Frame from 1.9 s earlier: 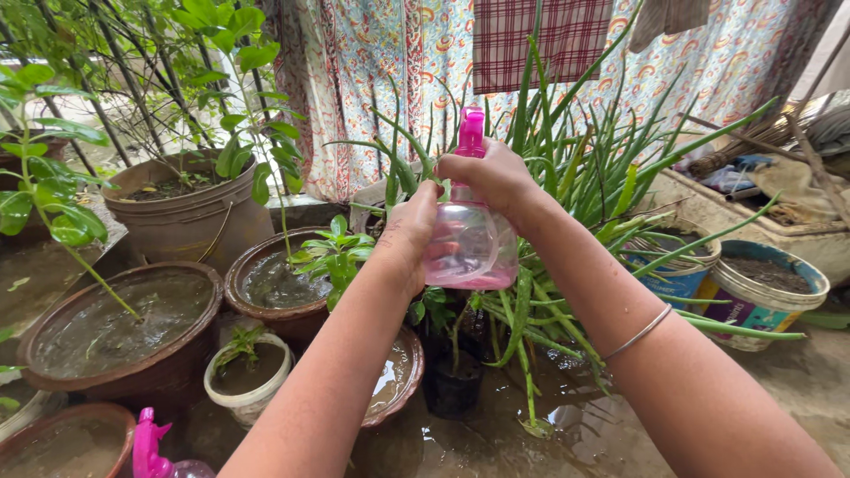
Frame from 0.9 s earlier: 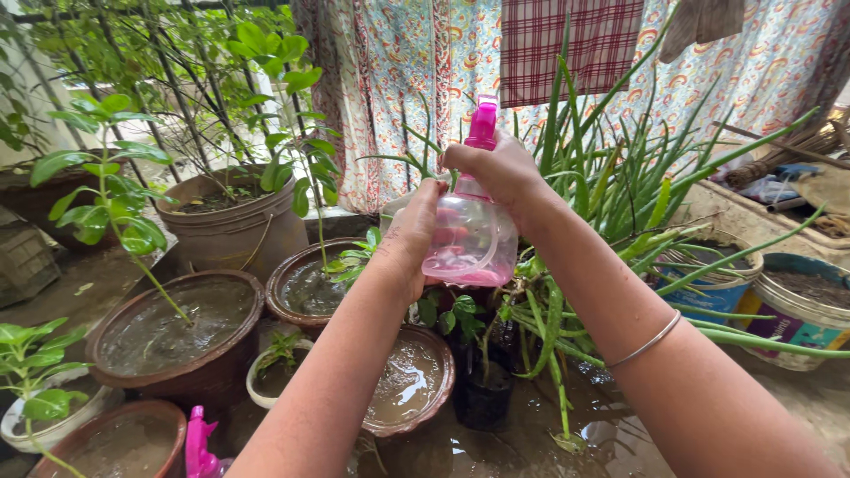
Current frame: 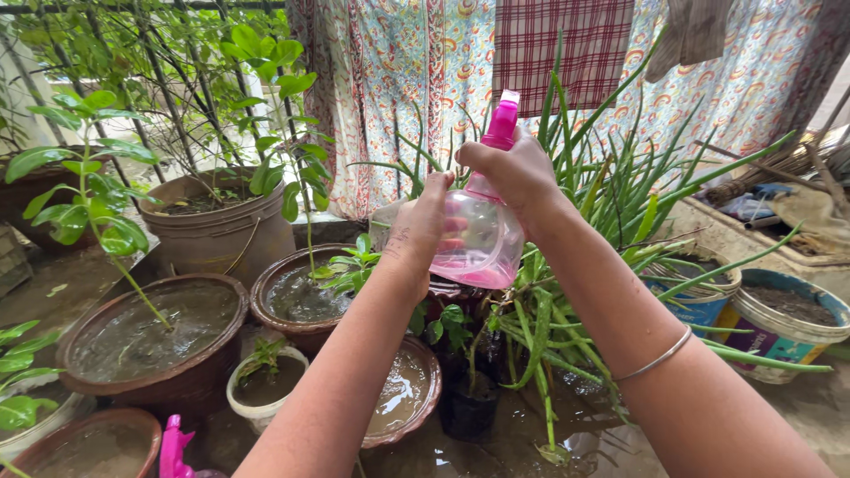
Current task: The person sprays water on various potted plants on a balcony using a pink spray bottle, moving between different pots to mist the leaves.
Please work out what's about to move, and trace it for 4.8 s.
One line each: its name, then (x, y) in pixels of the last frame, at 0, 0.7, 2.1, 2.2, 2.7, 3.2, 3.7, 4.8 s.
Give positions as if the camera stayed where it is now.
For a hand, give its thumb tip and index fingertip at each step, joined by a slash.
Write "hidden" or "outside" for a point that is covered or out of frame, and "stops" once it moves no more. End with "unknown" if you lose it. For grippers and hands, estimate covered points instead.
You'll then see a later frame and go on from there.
pink spray bottle: (483, 210) (535, 197) (558, 189) (556, 190) (561, 192) (599, 181) (625, 189) (674, 178)
left hand: (442, 175)/(460, 198) (494, 164)/(515, 187) (516, 161)/(529, 174) (516, 162)/(527, 168) (529, 160)/(537, 170) (573, 140)/(557, 173) (597, 151)/(585, 189) (651, 151)/(619, 181)
right hand: (465, 156)/(485, 145) (510, 142)/(536, 127) (537, 132)/(561, 122) (533, 135)/(559, 122) (546, 135)/(570, 120) (592, 113)/(612, 104) (610, 126)/(627, 118) (651, 118)/(653, 116)

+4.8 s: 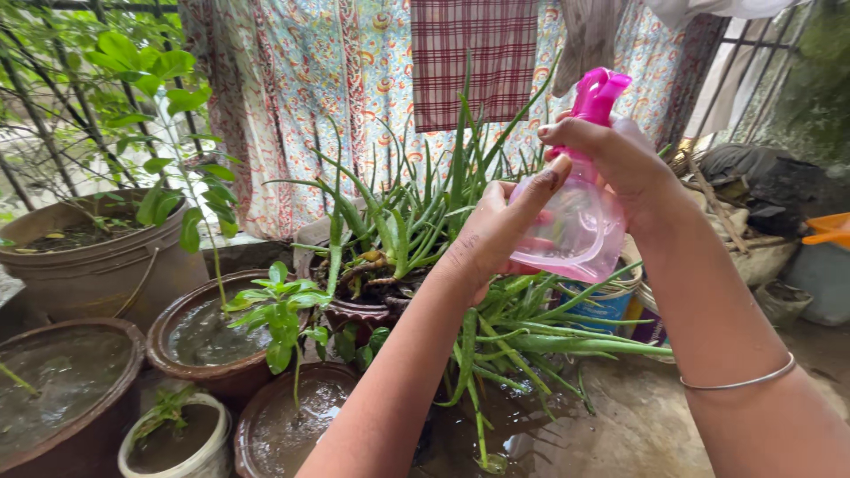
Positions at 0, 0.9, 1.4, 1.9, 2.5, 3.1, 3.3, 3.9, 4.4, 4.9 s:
pink spray bottle: (579, 193) (629, 228) (673, 255) (669, 271) (660, 263) (643, 221) (620, 204) (523, 210) (456, 226) (414, 237)
left hand: (555, 171)/(532, 196) (649, 230)/(584, 223) (716, 271)/(626, 249) (706, 285)/(623, 265) (691, 271)/(616, 256) (647, 208)/(605, 228) (614, 194)/(587, 209) (502, 187)/(505, 230) (431, 197)/(446, 231) (389, 210)/(402, 238)
right hand: (554, 136)/(557, 133) (600, 186)/(590, 172) (643, 220)/(622, 201) (640, 235)/(625, 220) (633, 229)/(615, 209) (604, 172)/(605, 170) (581, 154)/(585, 145) (493, 156)/(506, 148) (429, 172)/(446, 163) (387, 184)/(402, 176)

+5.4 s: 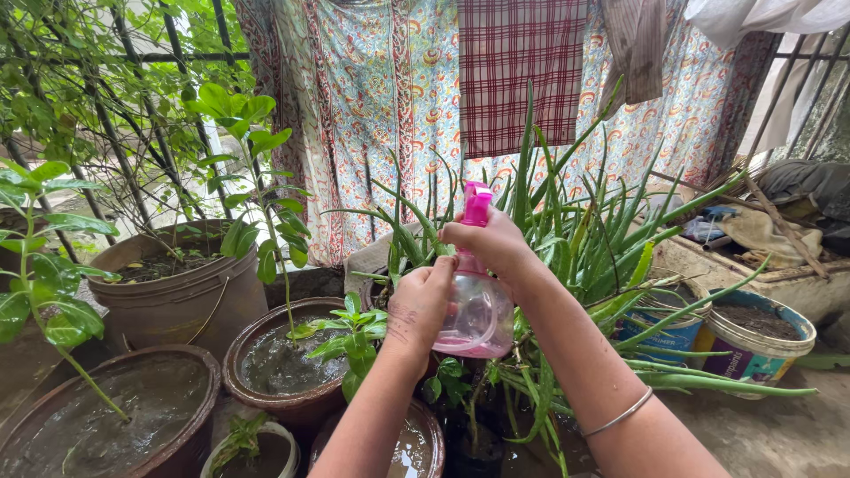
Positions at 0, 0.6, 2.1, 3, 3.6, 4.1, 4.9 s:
pink spray bottle: (473, 283) (448, 281) (470, 275) (472, 288) (467, 298) (452, 303) (467, 316)
left hand: (448, 257)/(456, 290) (419, 253)/(432, 287) (442, 246)/(455, 274) (449, 260)/(455, 290) (444, 272)/(446, 305) (429, 276)/(429, 313) (444, 293)/(436, 311)
right hand: (443, 235)/(456, 225) (421, 232)/(432, 223) (441, 223)/(454, 212) (443, 239)/(455, 224) (444, 251)/(457, 243) (427, 251)/(435, 239) (432, 277)/(436, 278)

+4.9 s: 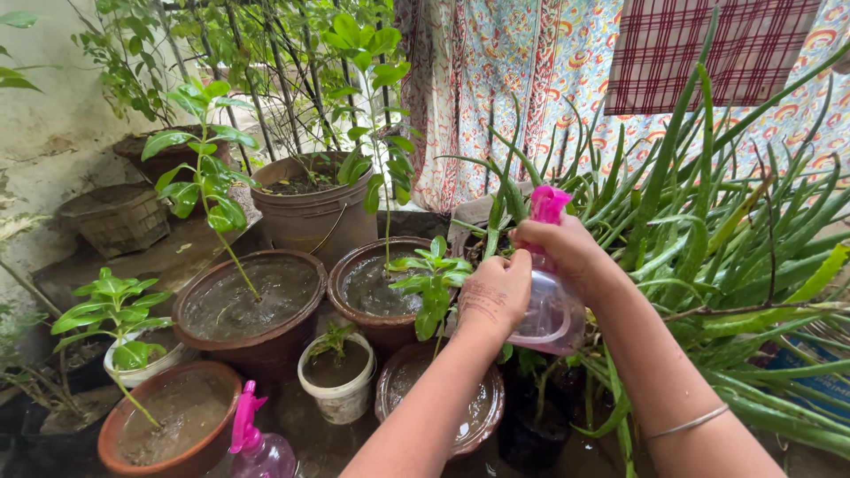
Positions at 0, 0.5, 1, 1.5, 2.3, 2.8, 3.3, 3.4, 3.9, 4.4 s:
pink spray bottle: (546, 281) (569, 271) (612, 276) (563, 283) (494, 321) (483, 318) (463, 285) (444, 280) (414, 266) (398, 258)
left hand: (523, 251)/(515, 270) (543, 237)/(543, 260) (598, 241)/(583, 267) (547, 249)/(537, 268) (464, 281)/(469, 308) (458, 277)/(462, 309) (463, 259)/(467, 273) (448, 253)/(462, 258) (407, 246)/(413, 256) (384, 241)/(389, 230)
right hand: (516, 233)/(520, 235) (540, 218)/(548, 214) (574, 226)/(574, 219) (524, 239)/(527, 240) (452, 280)/(458, 284) (445, 278)/(443, 285) (418, 234)/(422, 219) (412, 233)/(418, 218) (378, 218)/(387, 203) (365, 201)/(381, 182)

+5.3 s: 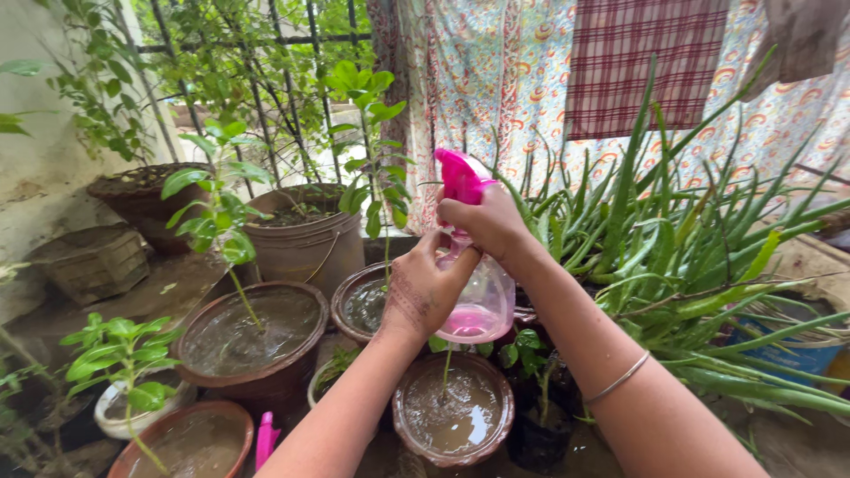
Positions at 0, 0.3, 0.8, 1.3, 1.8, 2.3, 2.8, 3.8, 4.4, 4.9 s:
pink spray bottle: (469, 263) (487, 259) (512, 255) (517, 259) (479, 258) (430, 253) (435, 275) (500, 289) (512, 308) (473, 319)
left hand: (479, 249)/(454, 243) (482, 244)/(464, 244) (505, 241)/(485, 240) (509, 246)/(486, 240) (470, 250)/(446, 244) (433, 251)/(409, 245) (438, 264)/(421, 260) (490, 278)/(462, 281) (486, 300)/(459, 300) (413, 294)/(435, 311)
right hand: (443, 211)/(443, 203) (450, 207)/(451, 194) (469, 207)/(468, 200) (468, 214)/(467, 203) (428, 210)/(422, 183) (396, 203)/(395, 180) (402, 229)/(403, 218) (452, 253)/(449, 246) (450, 270)/(444, 262) (424, 270)/(422, 267)

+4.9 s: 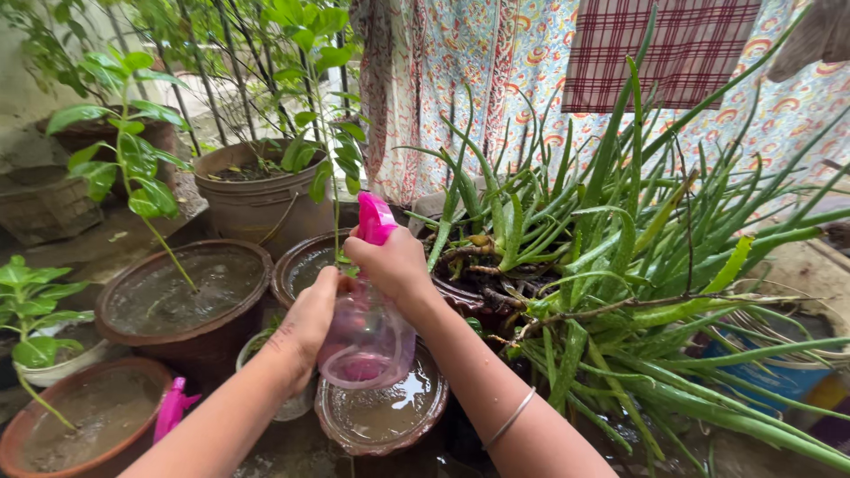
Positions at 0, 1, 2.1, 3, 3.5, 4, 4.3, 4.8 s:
pink spray bottle: (369, 308) (260, 355) (254, 407) (224, 426) stops
pink spray bottle: (173, 417) (173, 417) (173, 417) (173, 417) (169, 431) (159, 405) (113, 341) (4, 282)
left hand: (336, 271)/(365, 292) (276, 298)/(290, 325) (294, 353)/(292, 380) (221, 350)/(217, 358) (219, 374)/(217, 396) (215, 353)/(230, 372) (208, 302)/(234, 330) (203, 250)/(257, 270)
right hand: (352, 246)/(355, 242) (266, 280)/(290, 264) (261, 421)/(260, 395) (250, 364)/(262, 343) (196, 425)/(240, 387) (224, 355)/(248, 354) (219, 270)/(241, 287) (202, 168)/(221, 188)

